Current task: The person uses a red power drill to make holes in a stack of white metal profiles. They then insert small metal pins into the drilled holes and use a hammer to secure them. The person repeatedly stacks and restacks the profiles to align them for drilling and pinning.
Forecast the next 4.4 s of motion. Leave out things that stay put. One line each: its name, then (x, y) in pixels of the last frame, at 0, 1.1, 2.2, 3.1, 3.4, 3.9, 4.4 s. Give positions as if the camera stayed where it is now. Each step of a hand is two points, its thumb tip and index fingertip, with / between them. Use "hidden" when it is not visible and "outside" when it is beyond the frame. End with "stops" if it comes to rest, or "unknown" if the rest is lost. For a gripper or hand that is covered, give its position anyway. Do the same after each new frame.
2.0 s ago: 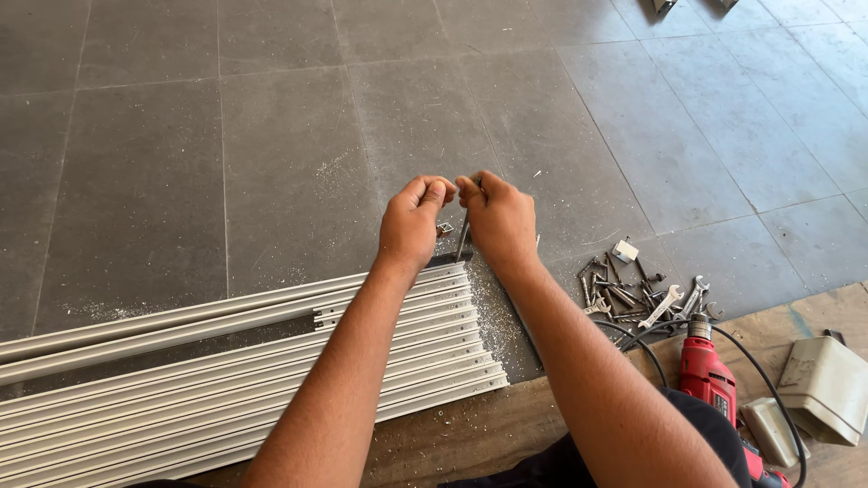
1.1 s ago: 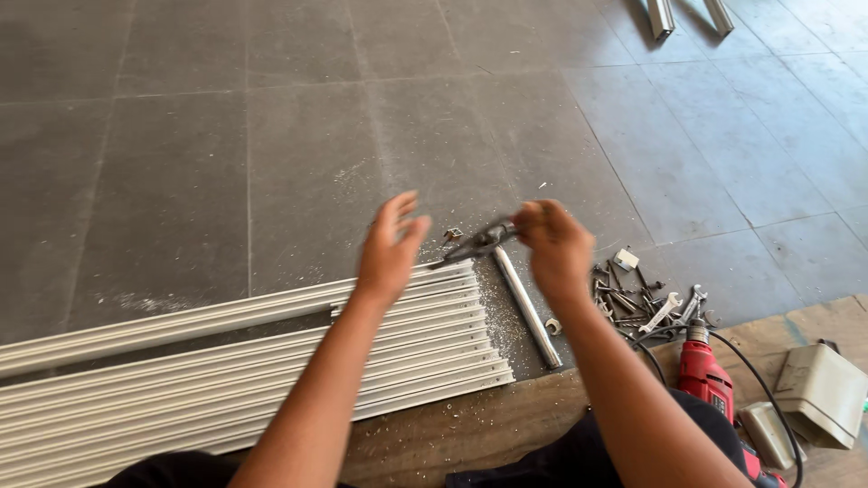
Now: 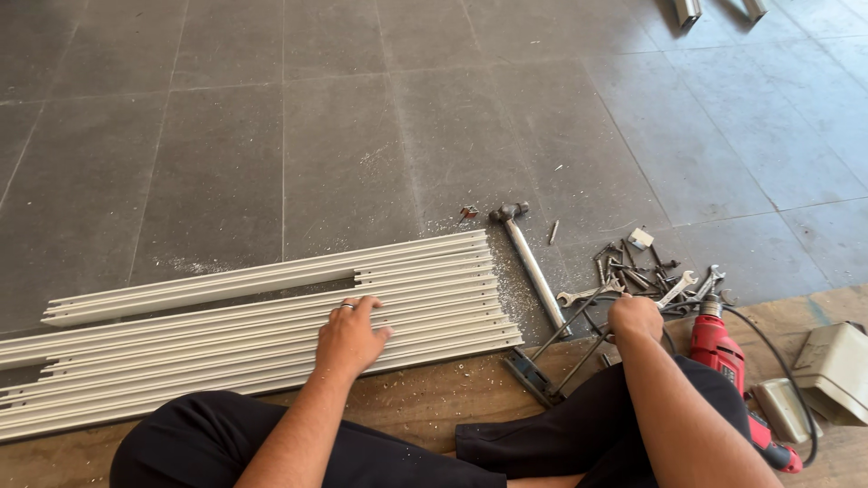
long white metal profile pair: (231, 380) (216, 381) (230, 334) (204, 357) (207, 351) (173, 251) (306, 122)
medium white metal profile pair: (244, 361) (243, 361) (247, 313) (252, 322) stops
medium white metal profile pair: (258, 340) (263, 339) (261, 295) stops
long white metal profile pair: (210, 324) (207, 318) (218, 276) (187, 295) stops
short white metal profile pair: (422, 267) (421, 263) (407, 220) stops
medium white metal profile pair: (267, 278) (271, 274) (263, 240) stops
left hand: (391, 331)/(377, 304) (377, 378)/(385, 301) (361, 318)/(383, 275) (327, 309)/(335, 320) (315, 308)/(328, 317) (305, 251)/(283, 258) (327, 179)/(309, 161)
right hand: (623, 292)/(624, 312) (492, 333)/(503, 282) (469, 296)/(463, 255) (455, 305)/(455, 287) (447, 299)/(447, 282) (429, 314)/(431, 293) (441, 266)/(464, 235)

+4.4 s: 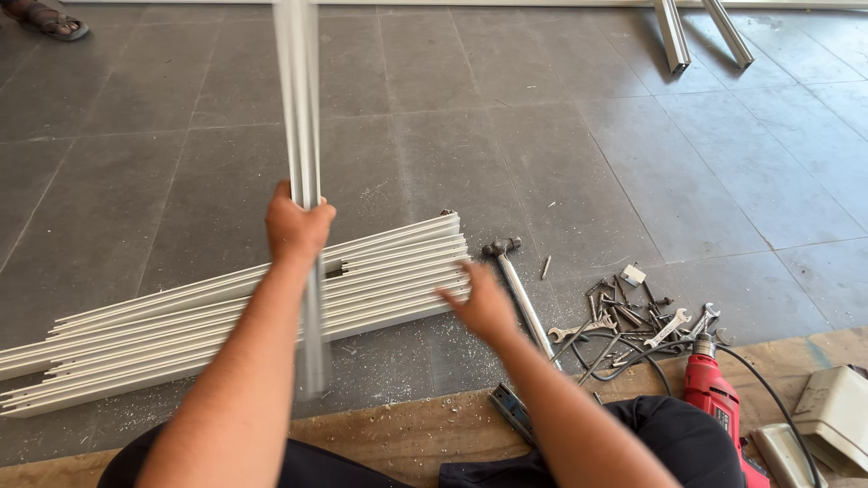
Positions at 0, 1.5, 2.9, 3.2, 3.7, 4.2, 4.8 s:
long white metal profile pair: (302, 156) (195, 360) (162, 364) stops
medium white metal profile pair: (231, 352) (231, 352) (232, 329) (212, 338) (219, 177) (311, 289) (277, 337)
left hand: (324, 208)/(308, 191) (256, 374)/(281, 345) (251, 310)/(266, 346) (245, 311)/(258, 321) (247, 155)/(198, 119) (305, 315)/(329, 285) (277, 353)/(288, 330)
right hand: (433, 295)/(457, 265) (403, 344)/(402, 327) (448, 292)/(451, 274) (441, 304)/(445, 287) (400, 306)/(414, 277) (554, 246)/(559, 228) (502, 296)/(503, 287)

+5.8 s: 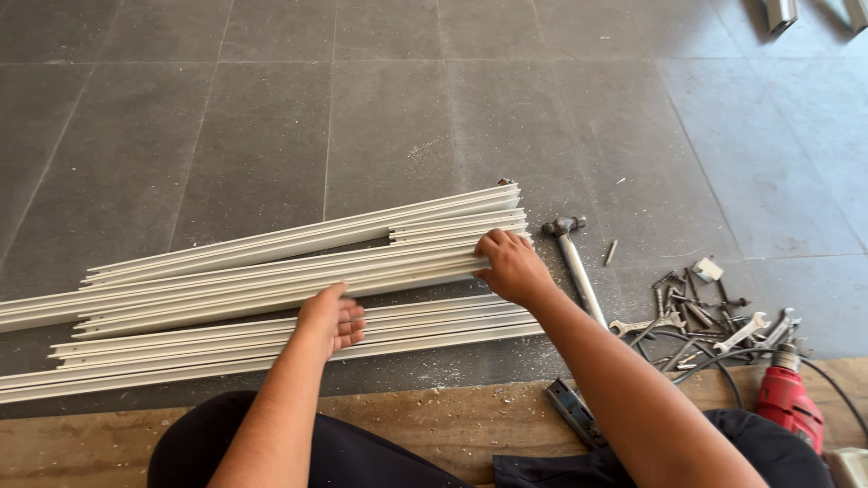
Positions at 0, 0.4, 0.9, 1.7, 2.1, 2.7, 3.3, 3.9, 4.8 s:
medium white metal profile pair: (298, 290) (263, 291) (369, 131) (335, 292) (316, 307) (316, 315) stops
long white metal profile pair: (231, 283) (231, 283) (231, 283) (231, 283) (231, 283) (287, 255) (273, 132) (80, 18) (170, 251)
left hand: (345, 282)/(352, 300) (309, 261)/(314, 274) (394, 161)/(364, 117) (316, 311)/(337, 282) (327, 316)/(332, 296) (332, 275)/(329, 256) (295, 143)/(264, 90) (33, 30)/outside (36, 250)/(38, 280)
right hand: (474, 277)/(477, 252) (463, 284)/(471, 259) (492, 228)/(506, 189) (558, 245)/(554, 244) (534, 256)/(539, 252) (470, 261)/(475, 251) (526, 237)/(553, 223) (442, 277)/(473, 224) (501, 282)/(489, 261)

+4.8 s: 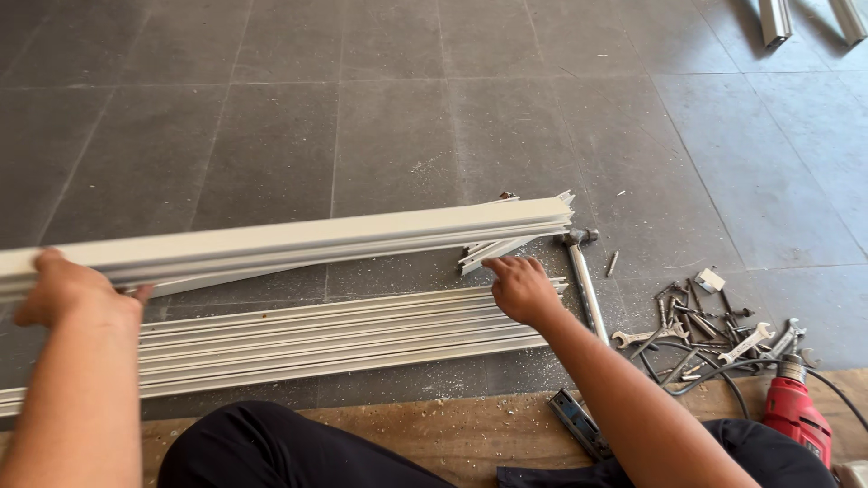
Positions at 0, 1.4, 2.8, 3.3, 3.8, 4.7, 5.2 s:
long white metal profile pair: (176, 256) (260, 298) (262, 305) stops
short white metal profile pair: (502, 248) (502, 248) (506, 208) (488, 186) (486, 194) (461, 242) (461, 265)
left hand: (45, 258)/(46, 287) (202, 291)/(131, 331) (457, 252)/(442, 224) (440, 202)/(450, 182) (449, 211)/(440, 158) (402, 259)/(418, 237) (426, 269)/(427, 261)
right hand: (499, 282)/(487, 262) (506, 273)/(498, 243) (487, 264)/(487, 253) (503, 233)/(518, 187) (473, 222)/(491, 200) (499, 242)/(501, 229) (519, 240)/(518, 245)

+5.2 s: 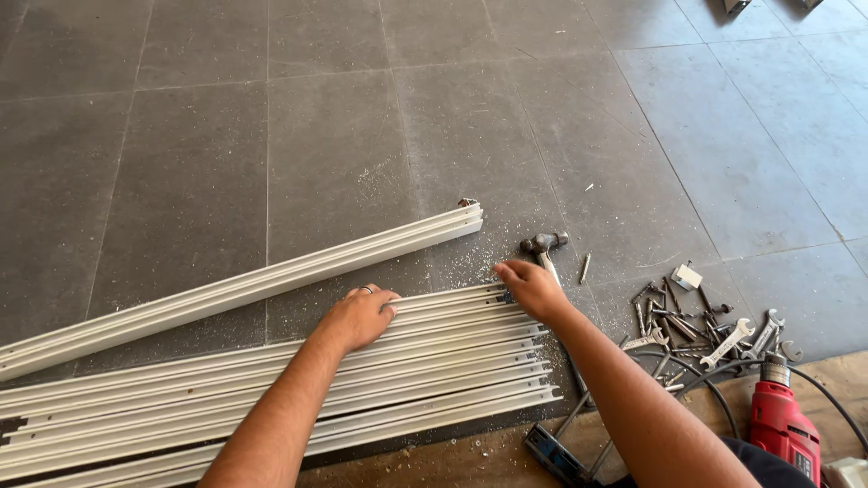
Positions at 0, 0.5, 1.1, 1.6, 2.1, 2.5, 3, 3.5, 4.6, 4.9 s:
dark metal jig with two rods: (562, 453) (562, 453) (562, 453) (562, 453) (562, 453) (562, 453) (570, 451) (578, 485) (574, 426) (574, 432)
short white metal profile pair: (434, 304) (422, 323) stops
medium white metal profile pair: (231, 291) (241, 291) (74, 70) (238, 293) (261, 294) (250, 336) (244, 364) stops
left hand: (395, 308)/(397, 296) (284, 280)/(273, 258) (39, 32)/outside (231, 272)/(242, 291) (314, 273)/(294, 264) (370, 333)/(346, 286) (431, 449)/(447, 374) (492, 424)/(471, 360) (561, 347)/(560, 329) (551, 346)/(562, 324)
right hand: (499, 267)/(499, 270) (509, 269)/(510, 260) (450, 280)/(469, 232) (483, 271)/(480, 240) (470, 275)/(469, 254) (566, 296)/(566, 273) (627, 359)/(661, 358) (598, 367)/(588, 350) (596, 353)/(593, 339) (599, 337)/(588, 314)

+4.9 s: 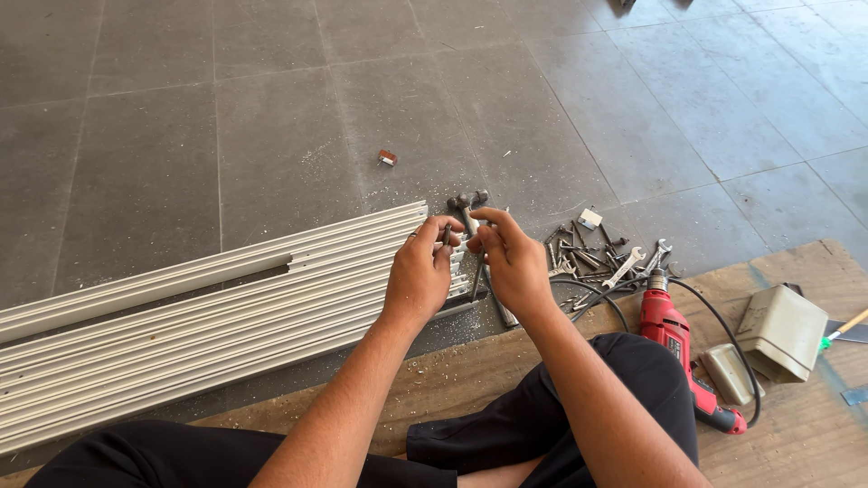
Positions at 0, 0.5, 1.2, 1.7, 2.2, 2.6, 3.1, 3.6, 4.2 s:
dark metal jig with two rods: (460, 293) (458, 292) (457, 291) (454, 275) stops
left hand: (452, 246)/(458, 228) (441, 248)/(453, 237) (444, 242)/(453, 223) (444, 222)/(450, 205) (440, 230)/(446, 213) (439, 231)/(447, 213) (442, 228)/(450, 212) (436, 232)/(443, 213) (430, 238)/(439, 226)
right hand: (482, 229)/(475, 216) (469, 207)/(466, 208) (471, 213)/(468, 213) (474, 211)/(470, 208) (468, 219)/(464, 216) (468, 214)/(464, 211) (471, 209)/(465, 207) (464, 211)/(461, 206) (449, 193)/(450, 191)

